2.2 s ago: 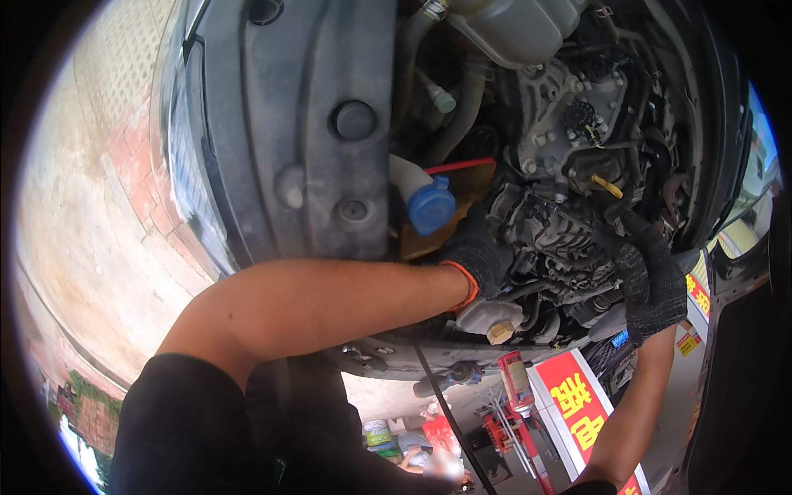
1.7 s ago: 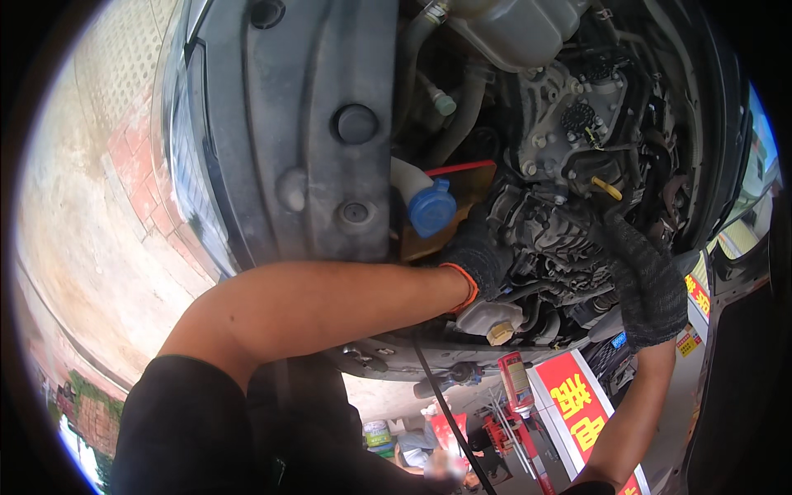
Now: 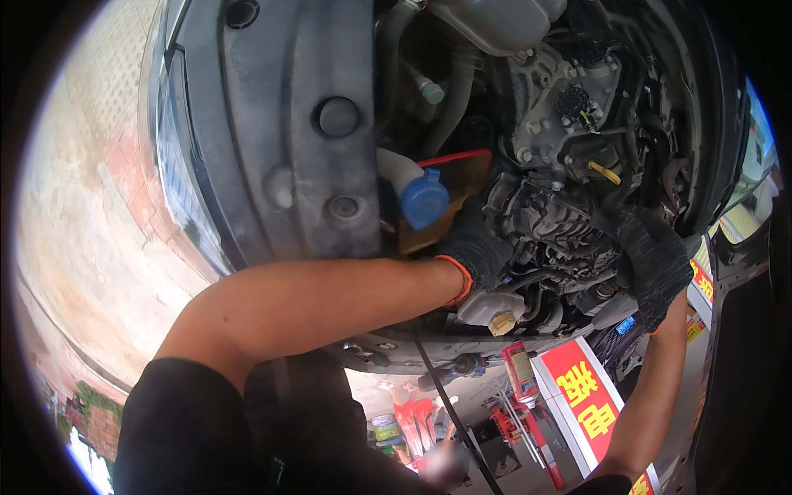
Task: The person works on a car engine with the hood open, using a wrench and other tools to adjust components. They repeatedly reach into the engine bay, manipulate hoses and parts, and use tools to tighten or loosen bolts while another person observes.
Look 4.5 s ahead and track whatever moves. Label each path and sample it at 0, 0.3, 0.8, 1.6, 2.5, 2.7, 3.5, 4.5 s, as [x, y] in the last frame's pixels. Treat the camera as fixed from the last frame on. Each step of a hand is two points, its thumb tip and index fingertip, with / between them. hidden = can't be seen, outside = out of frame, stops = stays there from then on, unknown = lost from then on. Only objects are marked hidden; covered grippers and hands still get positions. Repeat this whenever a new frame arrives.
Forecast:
gold metal tray with red rim: [453, 188] [453, 188] [453, 188] [453, 188] [439, 221] [439, 229] [254, 333] [324, 365]
chrome socket extension bar: hidden hidden hidden [635, 212] [491, 431] [480, 420] [266, 363] [380, 383]
left hand: [508, 239]/[491, 214] [504, 236]/[486, 206] [497, 239]/[486, 204] [480, 236]/[485, 229] [481, 155]/[478, 142] [472, 136]/[467, 122] [262, 330]/[275, 319] [283, 383]/[290, 366]
right hand: [627, 242]/[623, 211] [619, 235]/[622, 201] [610, 245]/[607, 213] [687, 301]/[680, 263] [456, 438]/[459, 430] [441, 428]/[445, 417] [236, 344]/[236, 342] [353, 379]/[350, 375]

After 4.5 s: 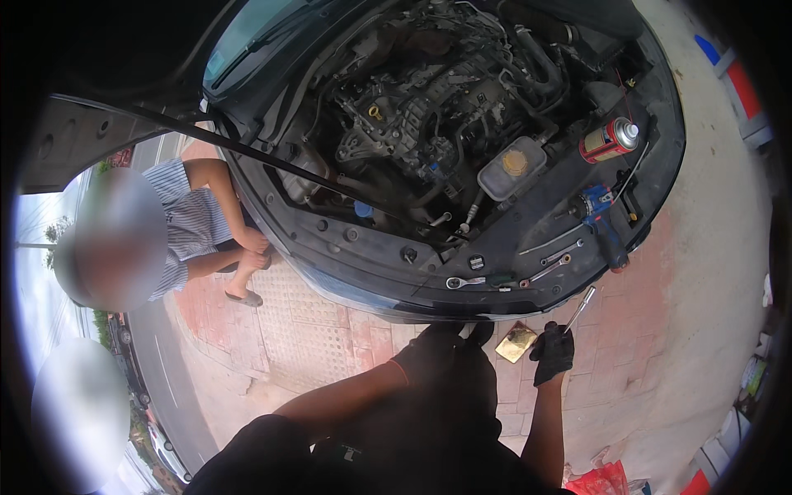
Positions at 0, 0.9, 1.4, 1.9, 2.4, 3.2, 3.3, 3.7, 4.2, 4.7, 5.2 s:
chrome socket extension bar: [579, 309] [497, 191] [513, 212] [513, 204] [511, 203] [518, 164] [539, 169] [526, 162] [541, 169] [527, 170] [515, 170]
left hand: [458, 358]/[465, 347] [270, 61]/[267, 56] [286, 46]/[286, 48] [278, 60]/[279, 58] [281, 63]/[285, 67] [444, 190]/[439, 190] [466, 176]/[465, 176] [424, 163]/[429, 145] [426, 159]/[432, 142] [419, 159]/[427, 143] [427, 168]/[434, 154]
right hand: [549, 328]/[546, 329] [485, 216]/[486, 221] [491, 227]/[493, 228] [494, 222]/[496, 225] [493, 221]/[492, 224] [502, 197]/[500, 206] [522, 196]/[519, 205] [526, 187]/[520, 196] [537, 197]/[535, 208] [524, 196]/[520, 208] [517, 196]/[514, 207]

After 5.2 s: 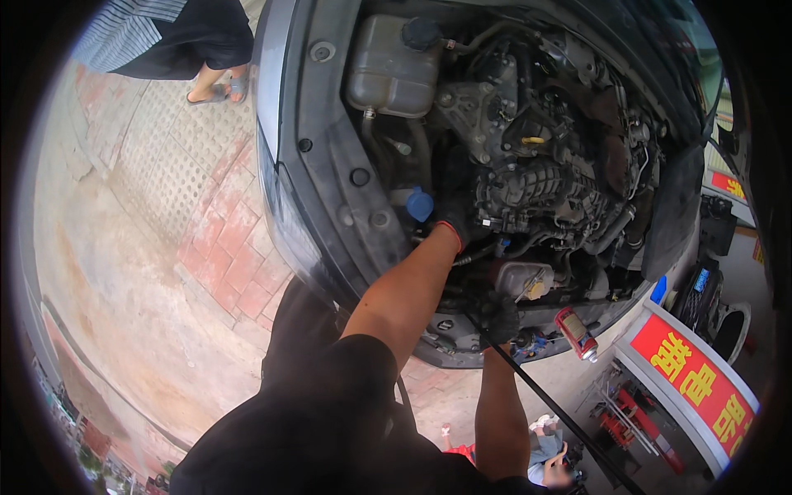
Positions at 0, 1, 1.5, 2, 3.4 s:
left hand: [481, 193]/[497, 190] [487, 187]/[508, 188] [490, 191]/[503, 188] [484, 192]/[499, 191] [491, 208]/[497, 202]

